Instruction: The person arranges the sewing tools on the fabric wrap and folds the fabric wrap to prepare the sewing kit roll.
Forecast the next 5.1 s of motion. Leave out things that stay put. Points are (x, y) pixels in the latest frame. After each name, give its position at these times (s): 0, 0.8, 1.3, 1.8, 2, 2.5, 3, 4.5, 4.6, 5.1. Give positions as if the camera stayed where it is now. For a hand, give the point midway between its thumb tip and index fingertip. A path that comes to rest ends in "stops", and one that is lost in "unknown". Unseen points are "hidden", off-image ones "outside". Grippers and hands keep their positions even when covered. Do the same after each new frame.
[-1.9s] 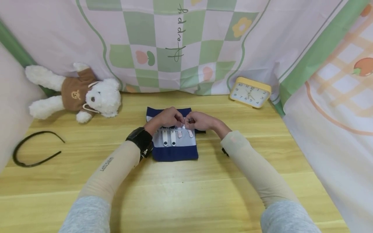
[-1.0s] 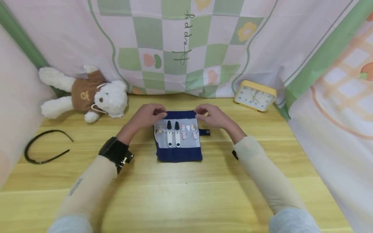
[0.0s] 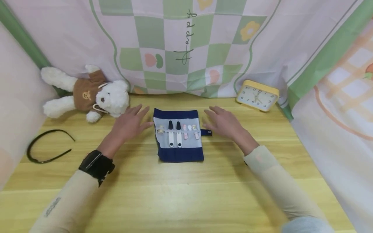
navy fabric roll-up organizer with clips: (178, 137) (178, 137) (178, 135) (177, 134) (177, 133) (177, 132) (176, 130) (175, 126) stops
left hand: (158, 115) (164, 112) (165, 110) (163, 111) (163, 112) (158, 115) (153, 119) (150, 136) stops
right hand: (212, 118) (206, 149) (207, 158) (210, 154) (210, 152) (213, 143) (216, 134) (212, 114) (211, 113) (207, 110)

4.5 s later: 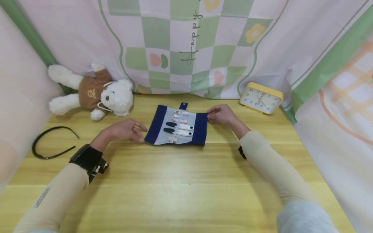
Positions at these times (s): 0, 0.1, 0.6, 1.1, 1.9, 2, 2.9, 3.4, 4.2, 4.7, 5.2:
left hand: (153, 136) (153, 136) (155, 137) (154, 136) (160, 137) (161, 138) (164, 146) (162, 138) (162, 126) (173, 129) (177, 133)
right hand: (215, 115) (214, 114) (210, 111) (210, 110) (207, 126) (207, 130) (206, 139) (207, 135) (207, 125) (206, 123) (204, 122)

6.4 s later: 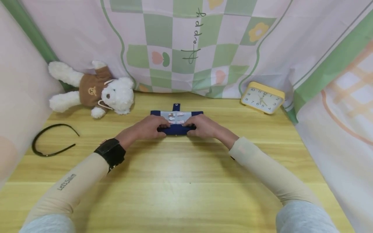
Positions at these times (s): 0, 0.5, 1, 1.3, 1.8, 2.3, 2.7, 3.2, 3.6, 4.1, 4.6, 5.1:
left hand: (176, 131) (176, 127) (174, 122) (178, 121) (180, 127) (181, 127) unknown
right hand: (192, 130) (193, 127) (191, 121) (191, 121) (191, 123) (187, 110) (186, 110) (184, 111) (184, 114) (183, 117) (183, 122) (182, 126)

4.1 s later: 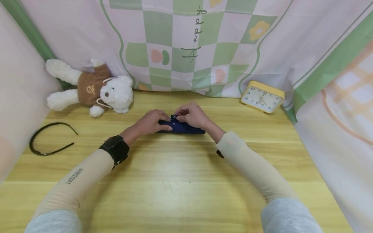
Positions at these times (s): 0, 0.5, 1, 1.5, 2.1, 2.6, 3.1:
right hand: (183, 116) (183, 121) (182, 125) (181, 122) (181, 125) (182, 130) (182, 132)

